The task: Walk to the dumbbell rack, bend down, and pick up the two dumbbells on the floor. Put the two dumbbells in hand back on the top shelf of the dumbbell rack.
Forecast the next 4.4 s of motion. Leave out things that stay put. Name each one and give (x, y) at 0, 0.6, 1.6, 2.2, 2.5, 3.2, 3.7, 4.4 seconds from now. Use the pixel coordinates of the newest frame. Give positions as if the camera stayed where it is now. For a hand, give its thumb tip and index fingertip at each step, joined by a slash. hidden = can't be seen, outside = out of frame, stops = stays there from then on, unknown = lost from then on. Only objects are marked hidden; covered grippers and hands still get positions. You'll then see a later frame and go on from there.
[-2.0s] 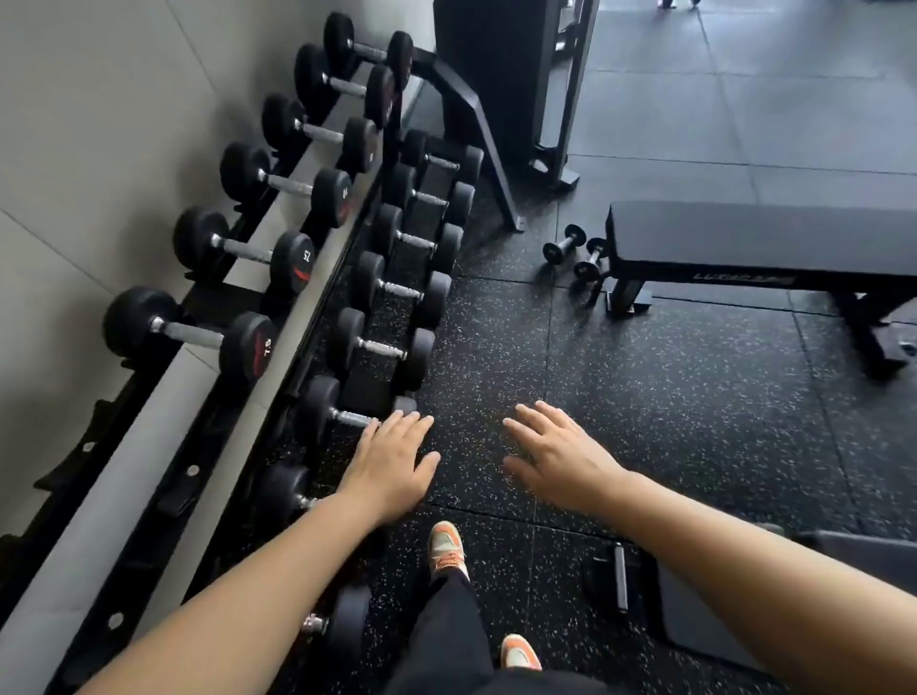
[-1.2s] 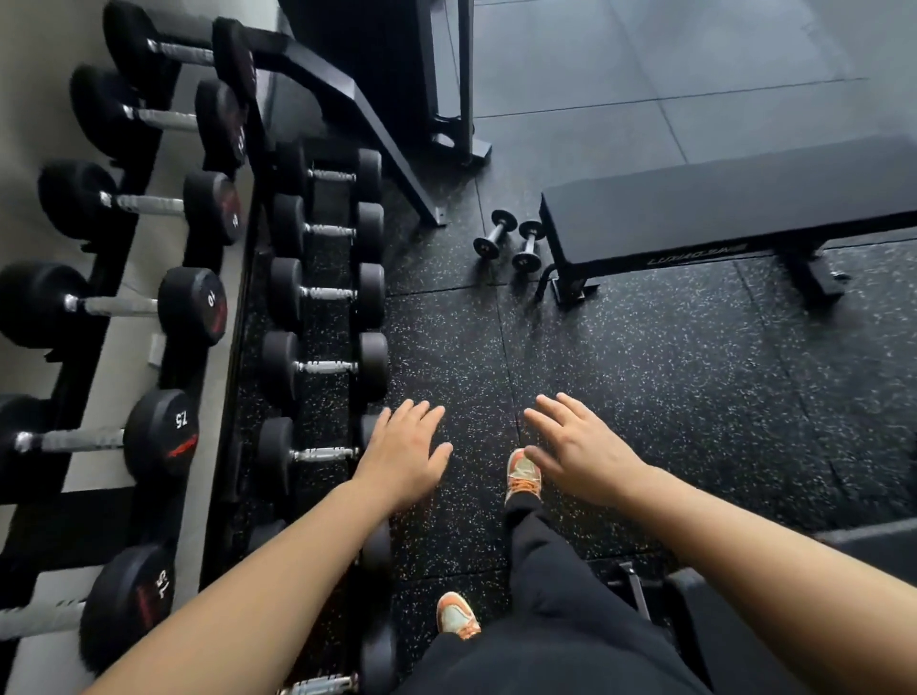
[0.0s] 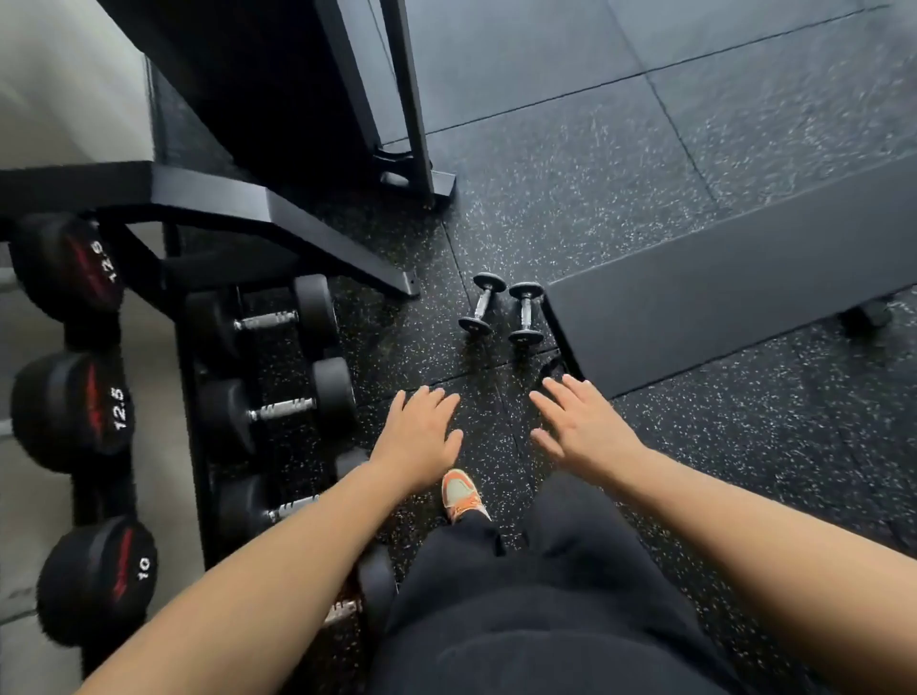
small thin-plated black dumbbell: (483, 304) (483, 304) (483, 304) (483, 306) (473, 297) (420, 236) (395, 324) outside
small thin-plated black dumbbell: (526, 314) (526, 314) (526, 314) (522, 315) (518, 299) (498, 216) (454, 220) (439, 636)
left hand: (459, 429)/(454, 390) (486, 305)/(482, 288) (489, 308)/(482, 293) (490, 302)/(483, 303) (479, 295)/(474, 294) (426, 226)/(415, 225) (399, 300)/(377, 310) outside
right hand: (534, 433)/(536, 394) (518, 307)/(518, 290) (508, 312)/(532, 307) (516, 312)/(524, 316) (512, 294)/(521, 301) (490, 217)/(497, 213) (444, 224)/(445, 215) (432, 679)/(416, 643)

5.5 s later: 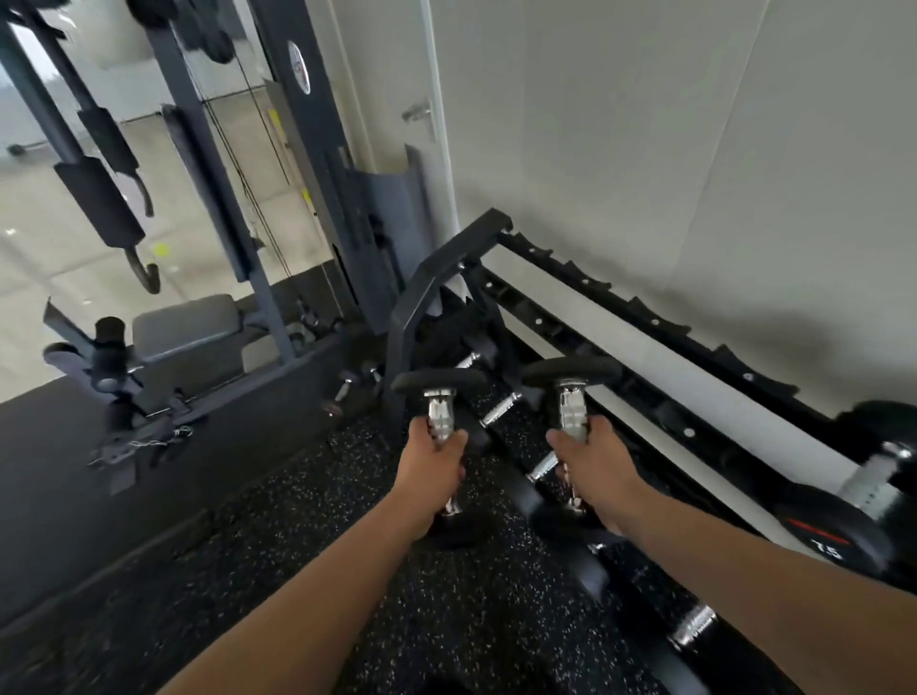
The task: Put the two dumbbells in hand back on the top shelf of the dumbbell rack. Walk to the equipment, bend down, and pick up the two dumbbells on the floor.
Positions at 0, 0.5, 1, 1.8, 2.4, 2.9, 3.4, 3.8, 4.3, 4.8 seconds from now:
small thin-plated black dumbbell: (446, 456) (417, 339) (441, 273) (502, 253) (510, 262) stops
small thin-plated black dumbbell: (575, 449) (530, 376) (540, 343) (584, 363) (593, 376) (590, 385) (597, 352) (606, 346) (606, 346) hidden
left hand: (462, 429)/(449, 430) (429, 319)/(422, 315) (453, 257)/(450, 257) (513, 243)/(516, 236) (519, 250)/(520, 244) (514, 251)/(519, 240) (491, 243)/(494, 237) (409, 233)/(404, 238) (289, 267)/(285, 267) (237, 291)/(236, 290)
right hand: (551, 427)/(565, 432) (480, 326)/(492, 327) (495, 271)/(510, 272) (550, 262)/(569, 270) (563, 272)/(575, 276) (560, 281)/(575, 283) (538, 251)/(558, 249) (462, 236)/(474, 228) (333, 262)/(349, 252) (273, 287)/(290, 278)

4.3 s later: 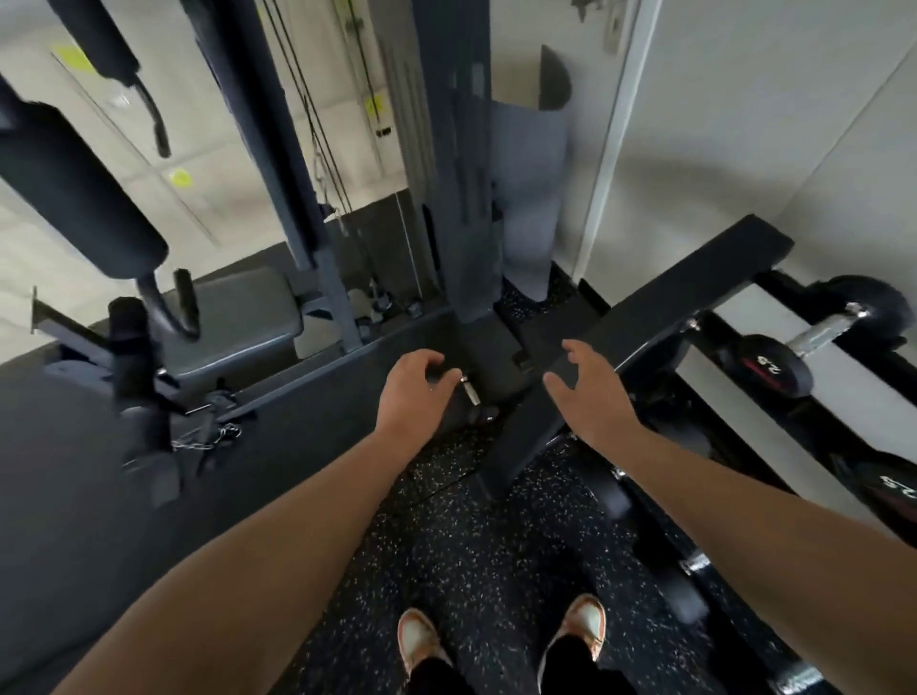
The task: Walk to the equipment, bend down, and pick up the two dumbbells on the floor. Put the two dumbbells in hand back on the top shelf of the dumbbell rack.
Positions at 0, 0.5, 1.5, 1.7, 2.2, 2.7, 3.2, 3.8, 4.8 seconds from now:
thicker black dumbbell with chrome handle: (426, 404) (426, 404) (426, 404) (426, 404) (426, 404) (426, 407) (415, 400) (394, 341) (501, 377)
thicker black dumbbell with chrome handle: (470, 391) (470, 391) (470, 391) (470, 391) (470, 391) (470, 393) (464, 398) (459, 353) (590, 515)
left hand: (455, 369)/(440, 358) (348, 388)/(341, 376) (408, 355)/(400, 347) (421, 377)/(414, 371) (435, 399)/(426, 394) (436, 399)/(431, 399) (425, 392)/(420, 391) (408, 333)/(401, 330) (541, 376)/(535, 371)
right hand: (547, 374)/(566, 343) (419, 396)/(441, 367) (445, 357)/(460, 350) (449, 380)/(463, 373) (455, 391)/(472, 379) (465, 392)/(470, 385) (458, 394)/(466, 384) (451, 346)/(462, 338) (590, 477)/(632, 486)

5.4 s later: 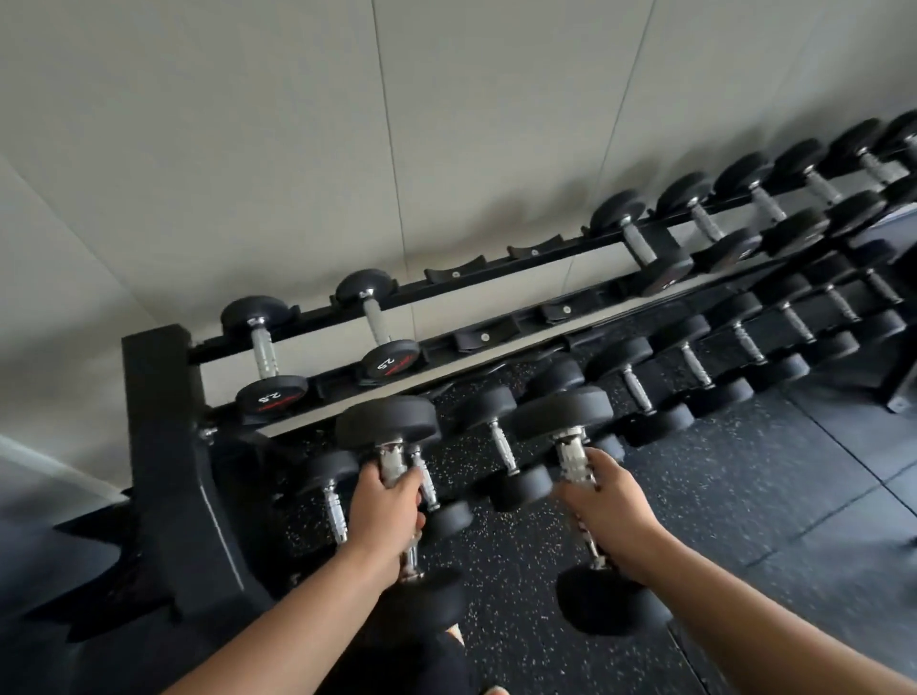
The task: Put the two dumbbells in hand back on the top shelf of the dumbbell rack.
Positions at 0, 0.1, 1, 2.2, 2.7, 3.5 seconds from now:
thicker black dumbbell with chrome handle: (401, 516) (430, 469) (511, 269) (487, 271) stops
thicker black dumbbell with chrome handle: (585, 504) (591, 472) (608, 276) (568, 267) (559, 273) (558, 270)
left hand: (417, 468)/(409, 469) (441, 433)/(433, 434) (506, 280)/(497, 279) (477, 278)/(466, 284) stops
right hand: (555, 491)/(562, 461) (563, 459)/(575, 430) (595, 275)/(593, 261) (555, 263)/(554, 254) (546, 268)/(547, 257) (545, 268)/(553, 258)

